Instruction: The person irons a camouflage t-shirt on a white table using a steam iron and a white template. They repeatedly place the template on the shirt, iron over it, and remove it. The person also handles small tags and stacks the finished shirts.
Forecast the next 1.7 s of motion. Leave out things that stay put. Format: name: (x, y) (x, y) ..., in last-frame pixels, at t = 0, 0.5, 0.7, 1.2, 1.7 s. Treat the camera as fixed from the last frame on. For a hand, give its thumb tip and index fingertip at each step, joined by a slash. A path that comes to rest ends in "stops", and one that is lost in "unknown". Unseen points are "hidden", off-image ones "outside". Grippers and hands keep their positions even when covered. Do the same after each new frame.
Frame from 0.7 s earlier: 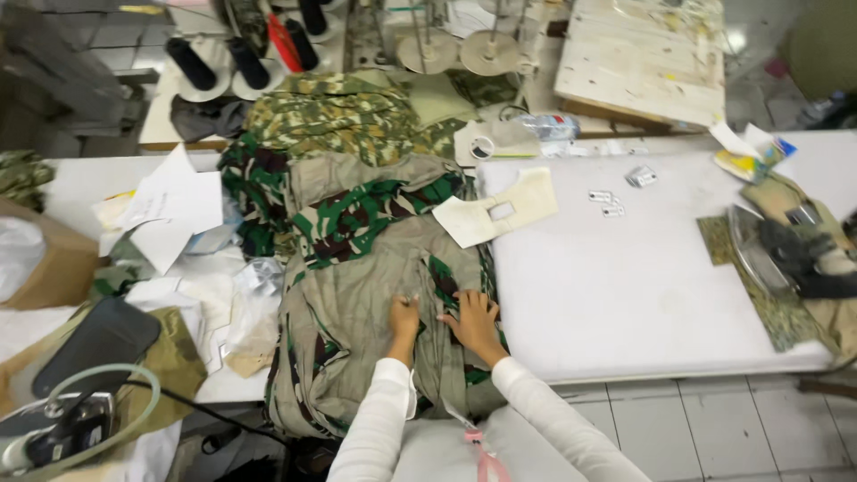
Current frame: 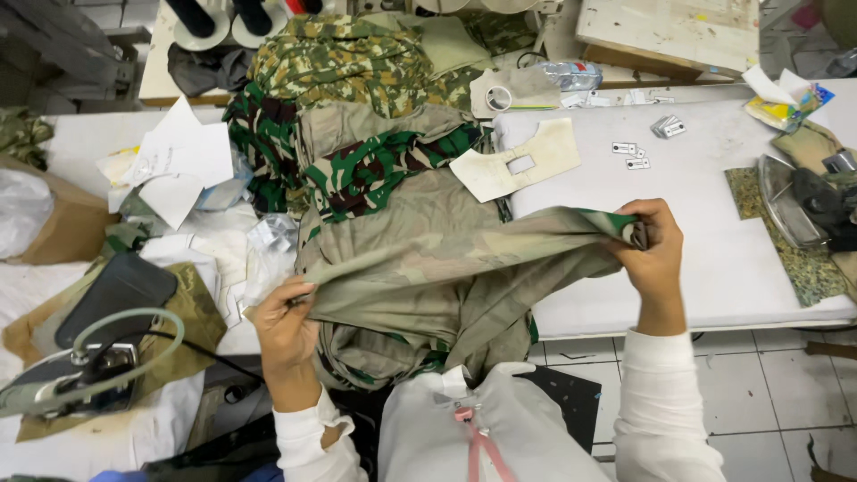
green camouflage t-shirt: (469, 274) (464, 403) (467, 390) (397, 222) (422, 246)
left hand: (306, 304)/(304, 298) (315, 460)/(329, 431) (321, 471)/(338, 440) (281, 156)/(253, 117) (397, 344)/(373, 343)
right hand: (599, 247)/(612, 231) (599, 337)/(573, 345) (599, 338)/(583, 361) (500, 141)/(490, 111) (497, 322)/(512, 317)

